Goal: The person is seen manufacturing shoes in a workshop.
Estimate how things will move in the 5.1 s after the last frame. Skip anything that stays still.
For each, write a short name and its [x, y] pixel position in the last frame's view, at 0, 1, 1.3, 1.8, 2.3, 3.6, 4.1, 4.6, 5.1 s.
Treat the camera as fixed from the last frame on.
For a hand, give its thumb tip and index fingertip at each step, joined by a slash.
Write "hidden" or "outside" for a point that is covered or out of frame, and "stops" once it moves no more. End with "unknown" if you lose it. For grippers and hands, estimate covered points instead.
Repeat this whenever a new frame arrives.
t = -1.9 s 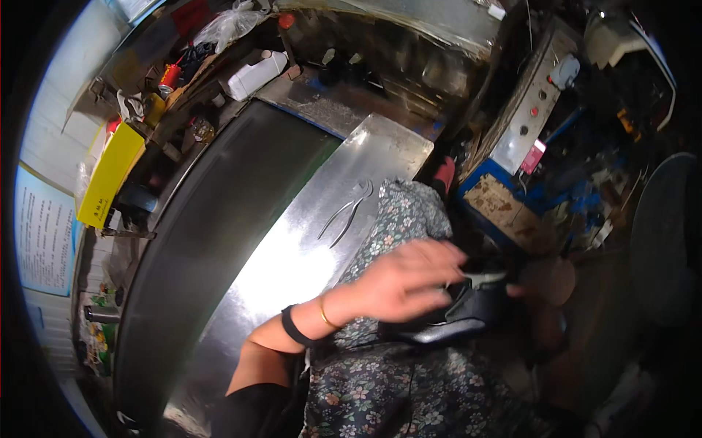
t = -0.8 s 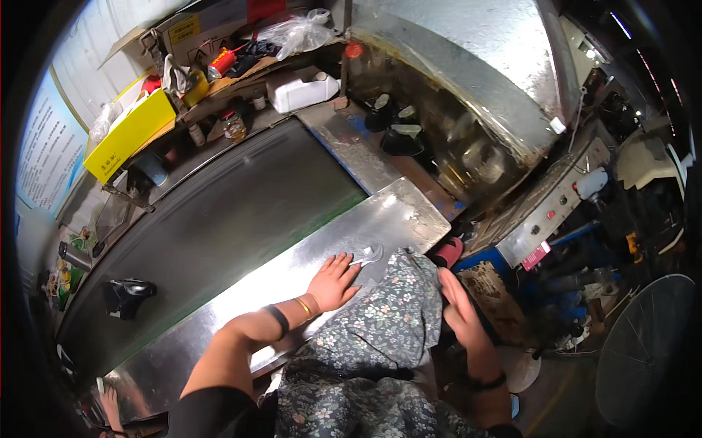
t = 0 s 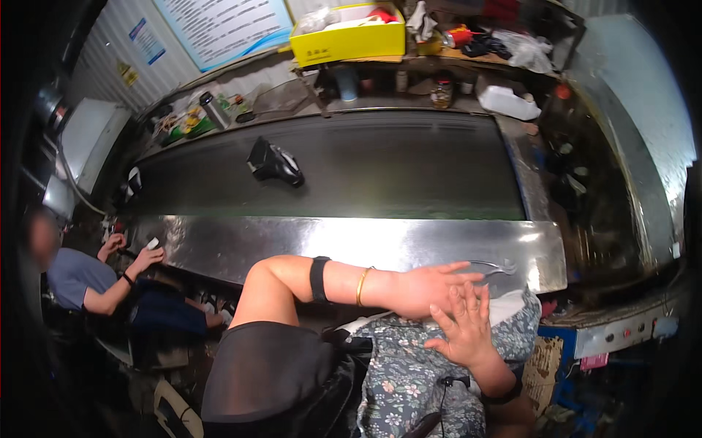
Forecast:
black shoe on a last: [274, 163] [311, 172] [489, 274] [545, 387] [555, 398] [519, 366] [524, 367] [512, 351] [506, 358]
left hand: [444, 312]/[477, 296] [302, 187]/[296, 178] [399, 292]/[421, 239] [540, 330]/[543, 324] [504, 352]/[542, 329] [513, 344]/[533, 316] [515, 339]/[535, 312] [514, 313]/[507, 295] [523, 284]/[536, 295]
right hand: [422, 345]/[429, 305] [513, 294]/[522, 283] [542, 303]/[547, 278] [499, 375]/[541, 356] [514, 351]/[544, 338] [519, 360]/[504, 343] [506, 366]/[513, 348] [494, 350]/[511, 343] [488, 364]/[506, 348]

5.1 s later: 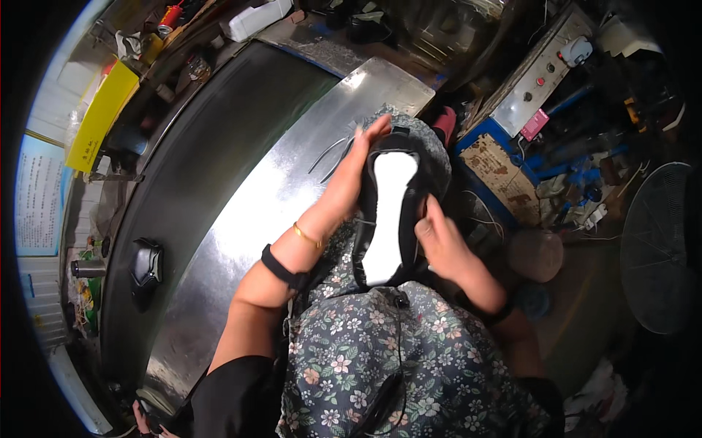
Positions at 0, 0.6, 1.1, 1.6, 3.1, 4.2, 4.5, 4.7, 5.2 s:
black shoe on a last: [392, 210] [402, 214] [468, 253] [443, 115] [399, 43] stops
left hand: [355, 129]/[391, 124] [417, 174]/[424, 147] [452, 319]/[495, 284] [313, 184]/[312, 156] [387, 287]/[401, 275] [379, 382]/[404, 329] [401, 392]/[449, 341] [396, 408]/[457, 350] [403, 391]/[449, 327]
right hand: [415, 221]/[422, 190] [432, 154]/[413, 143] [513, 192]/[492, 170] [504, 125]/[486, 117] [377, 302]/[365, 273] [402, 372]/[382, 346] [441, 366]/[423, 362] [396, 383]/[395, 344] [407, 368]/[382, 334]

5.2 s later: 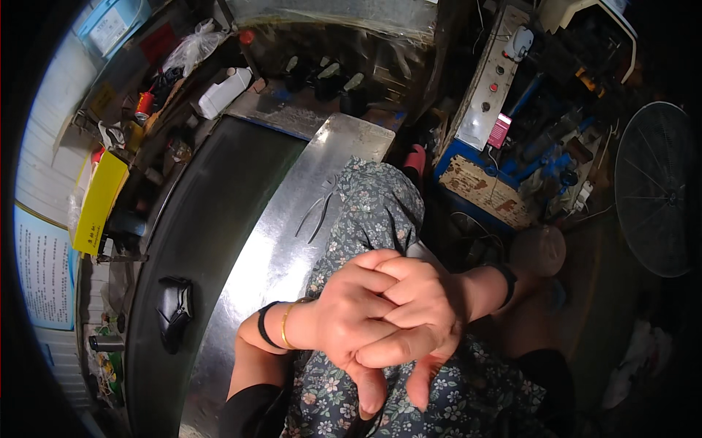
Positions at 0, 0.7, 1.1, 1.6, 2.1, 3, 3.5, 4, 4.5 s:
left hand: [388, 406]/[418, 349] [408, 379]/[408, 337] [426, 351]/[420, 327] [424, 340]/[418, 320] [428, 320]/[424, 303] [333, 165]/[396, 174] [435, 355]/[445, 278] [441, 369]/[439, 324] [416, 368]/[409, 334]
right hand: [391, 388]/[359, 362] [388, 350]/[373, 331] [399, 332]/[385, 327] [384, 320]/[378, 317] [354, 334]/[344, 326] [384, 170]/[310, 147] [342, 274]/[307, 228] [356, 316]/[322, 250] [355, 326]/[327, 257]

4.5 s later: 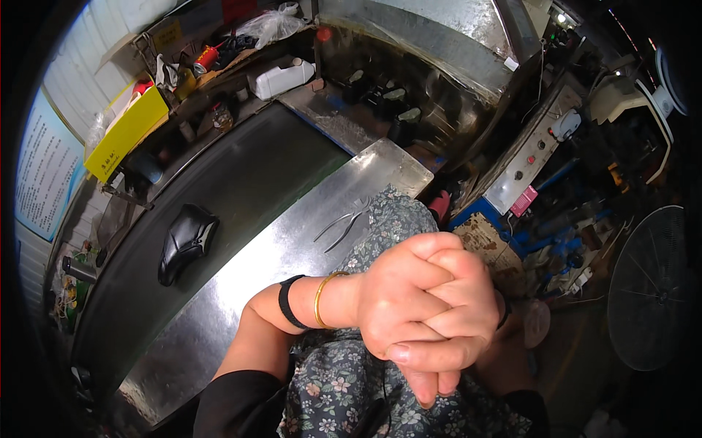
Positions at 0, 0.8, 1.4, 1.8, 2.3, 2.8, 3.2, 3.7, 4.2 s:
black shoe on a last: [188, 242] [188, 242] [199, 227] [252, 228] [415, 292] [415, 282] [414, 283] [417, 285] [393, 290]
left hand: [434, 387]/[436, 356] [322, 331]/[357, 306] [203, 265]/[184, 260] [230, 272]/[254, 261] [424, 281]/[420, 212] [413, 253]/[417, 198] [410, 258]/[408, 218] [396, 234]/[407, 218] [373, 292]/[361, 253]
right hand: [411, 337]/[406, 271] [375, 330]/[339, 305] [443, 241]/[443, 224] [395, 238]/[403, 193] [413, 255]/[421, 230] [417, 278]/[425, 256] [418, 265]/[410, 266] [410, 285]/[427, 261] [393, 288]/[421, 260]

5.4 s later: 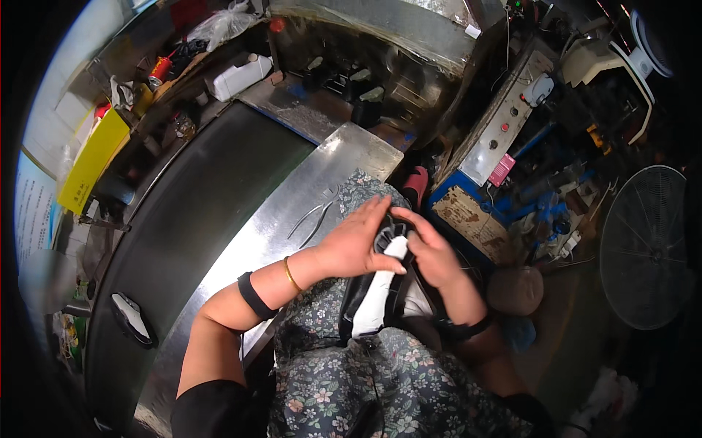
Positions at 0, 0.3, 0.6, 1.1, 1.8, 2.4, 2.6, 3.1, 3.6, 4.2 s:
black shoe on a last: [378, 279] [432, 276] [413, 299] [421, 143] [393, 120] stops
black shoe on a last: [133, 320] [133, 320] [133, 320] [133, 320] [133, 320] [133, 320] [133, 320] [133, 320] [133, 320] [142, 292]
left hand: [402, 272]/[391, 200] [424, 346]/[458, 336] [341, 226]/[334, 199] [332, 236]/[323, 212] [311, 242]/[306, 218] [299, 241]/[298, 216] [301, 241]/[296, 216] [303, 245]/[299, 218] [302, 243]/[295, 217] [159, 289]/[146, 298]
right hand: [419, 229]/[405, 206] [465, 254]/[448, 239] [472, 243]/[466, 234] [431, 132]/[433, 128] [415, 240]/[413, 228] [379, 278]/[372, 266] [378, 277]/[373, 268] [384, 278]/[381, 270] [402, 267]/[397, 263] [409, 258]/[403, 252]

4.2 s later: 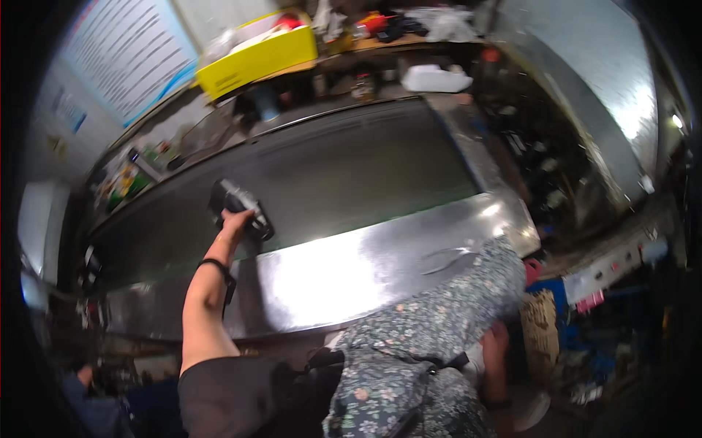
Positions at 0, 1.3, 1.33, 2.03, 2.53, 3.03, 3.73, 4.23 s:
black shoe on a last: [241, 209] [491, 348] [490, 348] [484, 346] [493, 339] [480, 324] [467, 326] [479, 344]
left hand: [251, 210]/[230, 208] [498, 335]/[511, 284] [499, 335]/[511, 285] [501, 322]/[508, 290] [505, 314]/[510, 282] [496, 277]/[501, 268] [473, 261]/[491, 265] [496, 302]/[504, 284]
right hand: [489, 330]/[488, 323] [501, 316]/[514, 291] [501, 315]/[514, 291] [504, 332]/[482, 322] [505, 326]/[518, 317] [476, 327]/[498, 312] [447, 345]/[488, 326] [501, 297]/[501, 274]

